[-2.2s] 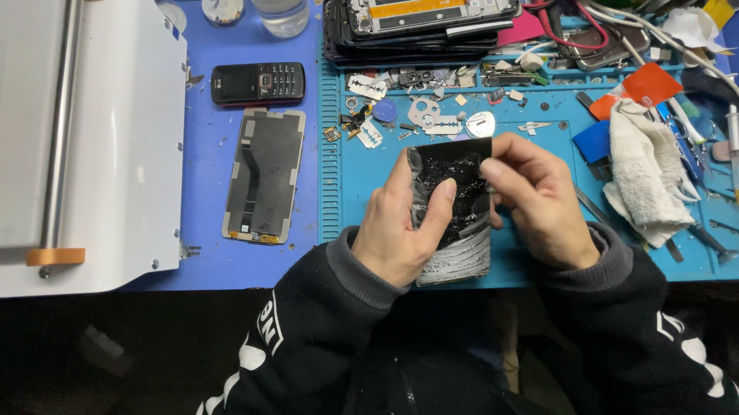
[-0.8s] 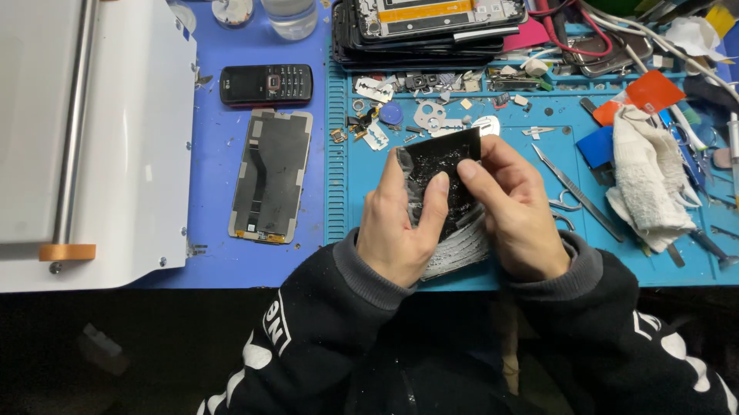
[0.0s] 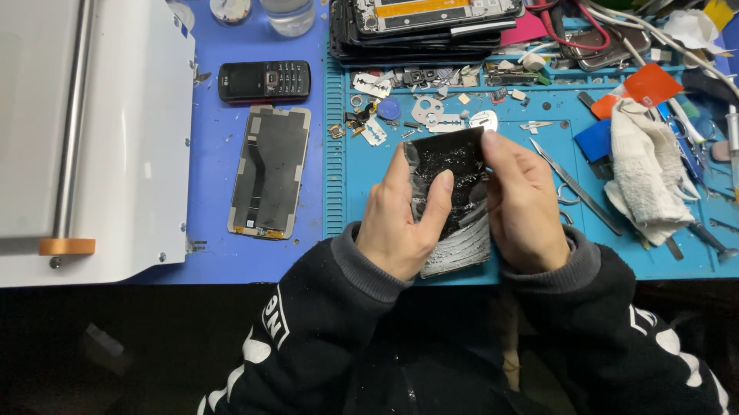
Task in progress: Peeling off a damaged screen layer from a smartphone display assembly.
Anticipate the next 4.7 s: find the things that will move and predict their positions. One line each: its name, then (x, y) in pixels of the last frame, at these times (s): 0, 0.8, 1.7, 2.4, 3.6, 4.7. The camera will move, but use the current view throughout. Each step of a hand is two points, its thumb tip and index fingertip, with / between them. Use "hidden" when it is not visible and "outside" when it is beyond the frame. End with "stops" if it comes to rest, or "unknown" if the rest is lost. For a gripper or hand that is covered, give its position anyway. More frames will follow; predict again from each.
damaged black smartphone display panel: (449, 203) (438, 196) (441, 195) (440, 196) (439, 195) (433, 194)
left hand: (443, 173)/(444, 152) (432, 174)/(432, 147) (434, 169)/(435, 151) (434, 169)/(433, 147) (431, 170)/(433, 150) (430, 168)/(430, 158)
right hand: (488, 143)/(457, 141) (464, 158)/(449, 168) (490, 149)/(472, 163) (471, 155)/(463, 173) (474, 158)/(465, 166) (470, 171)/(459, 161)

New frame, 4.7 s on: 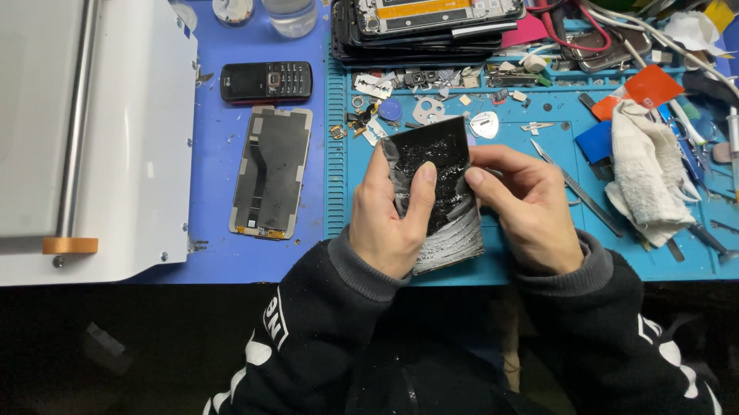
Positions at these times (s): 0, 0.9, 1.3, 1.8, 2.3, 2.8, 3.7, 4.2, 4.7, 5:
left hand: (431, 169)/(432, 158) (437, 167)/(436, 152) (437, 172)/(436, 151) (436, 165)/(437, 159) (432, 164)/(433, 154) (431, 168)/(431, 154) (429, 162)/(428, 155) (432, 171)/(429, 144) (433, 175)/(429, 142) (428, 171)/(425, 147)
right hand: (472, 171)/(461, 162) (475, 162)/(470, 180) (486, 160)/(469, 170) (481, 162)/(469, 174) (487, 162)/(465, 175) (482, 169)/(462, 173) (468, 170)/(457, 178) (474, 169)/(461, 177) (476, 163)/(462, 182) (460, 179)/(456, 178)

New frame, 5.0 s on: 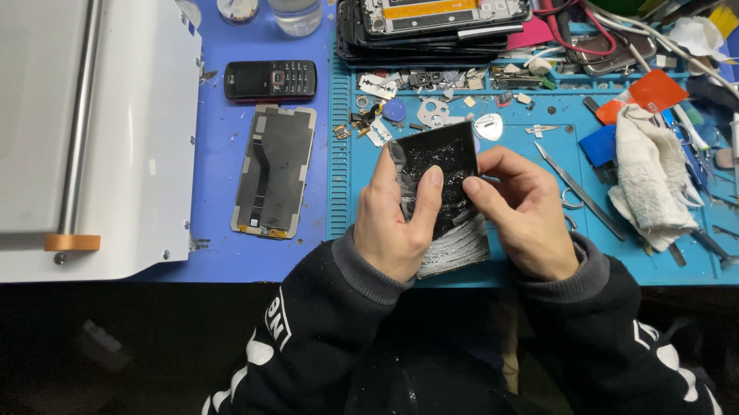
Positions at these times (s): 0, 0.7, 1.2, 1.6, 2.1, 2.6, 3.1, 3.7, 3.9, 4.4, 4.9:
left hand: (433, 173)/(429, 148) (422, 164)/(430, 141) (434, 172)/(436, 154) (437, 170)/(438, 157) (437, 169)/(439, 162) (438, 162)/(439, 155) (433, 158)/(436, 161) (424, 149)/(426, 164) (431, 153)/(433, 165) (423, 149)/(426, 163) (421, 162)/(418, 146)
right hand: (464, 182)/(460, 180) (479, 169)/(458, 176) (468, 172)/(457, 185) (475, 165)/(460, 184) (480, 163)/(461, 184) (485, 166)/(461, 179) (473, 169)/(450, 187) (466, 178)/(448, 191) (480, 166)/(459, 184) (462, 175)/(442, 183) (467, 173)/(444, 182)

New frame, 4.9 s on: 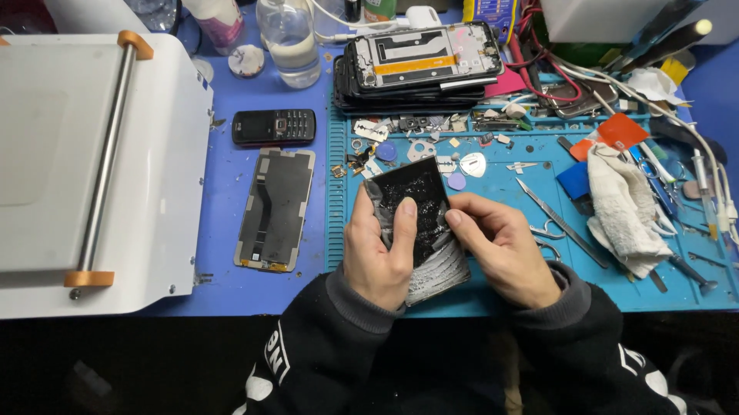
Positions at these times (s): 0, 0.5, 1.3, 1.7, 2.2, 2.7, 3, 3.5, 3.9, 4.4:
left hand: (409, 204)/(406, 189) (409, 204)/(403, 185) (400, 196)/(405, 199) (417, 203)/(418, 200) (418, 200)/(422, 203) (418, 205)/(418, 207) (415, 205)/(418, 203) (416, 211)/(416, 192) (417, 201)/(420, 200) (417, 204)/(423, 196)
right hand: (452, 212)/(432, 220) (454, 209)/(441, 227) (447, 220)/(435, 228) (456, 205)/(445, 228) (468, 205)/(450, 221) (466, 205)/(444, 218) (454, 208)/(441, 224) (458, 207)/(444, 223) (465, 201)/(441, 222) (459, 208)/(433, 212)

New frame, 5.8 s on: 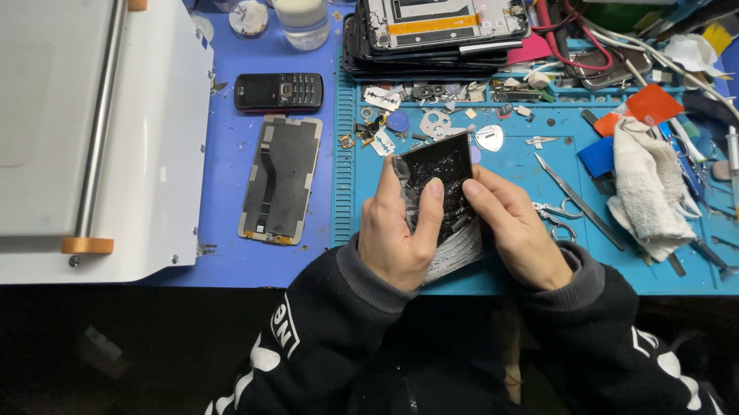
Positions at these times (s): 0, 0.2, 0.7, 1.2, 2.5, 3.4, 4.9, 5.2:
right hand: (468, 182)/(438, 191) (467, 190)/(438, 191) (466, 192)/(434, 189) (457, 196)/(429, 194) (477, 185)/(435, 165) (478, 193)/(463, 186) (472, 176)/(457, 181) (463, 184)/(451, 182)

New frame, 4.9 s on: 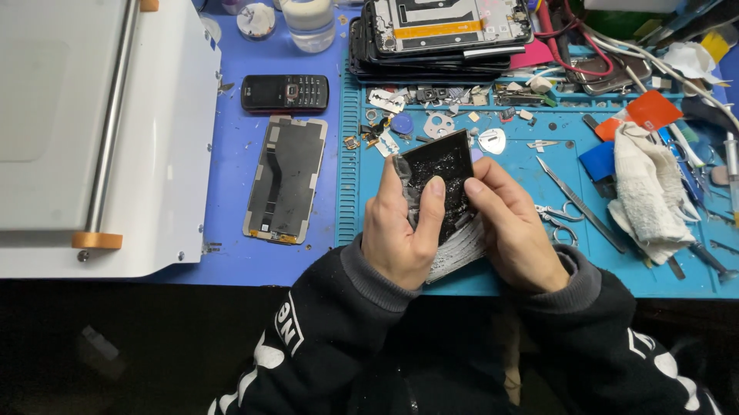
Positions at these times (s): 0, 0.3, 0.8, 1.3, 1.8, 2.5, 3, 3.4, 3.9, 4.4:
damaged black smartphone display panel: (442, 206) (442, 209) (444, 208) (445, 206) (442, 206) (441, 205) (439, 198) (437, 194) stops
left hand: (435, 180)/(440, 172) (433, 180)/(439, 171) (437, 179)/(442, 170) (436, 178)/(439, 172) (434, 182)/(437, 171) (435, 177)/(437, 173) (429, 175)/(432, 188) (433, 175)/(431, 193) (425, 184)/(414, 179) (421, 171)/(419, 183)
right hand: (474, 181)/(460, 185) (465, 188)/(453, 186) (471, 184)/(455, 187) (475, 192)/(456, 186) (454, 214)/(443, 183) (475, 186)/(450, 181) (464, 179)/(446, 188) (469, 174)/(451, 193) (461, 196)/(446, 176) (483, 184)/(452, 184)

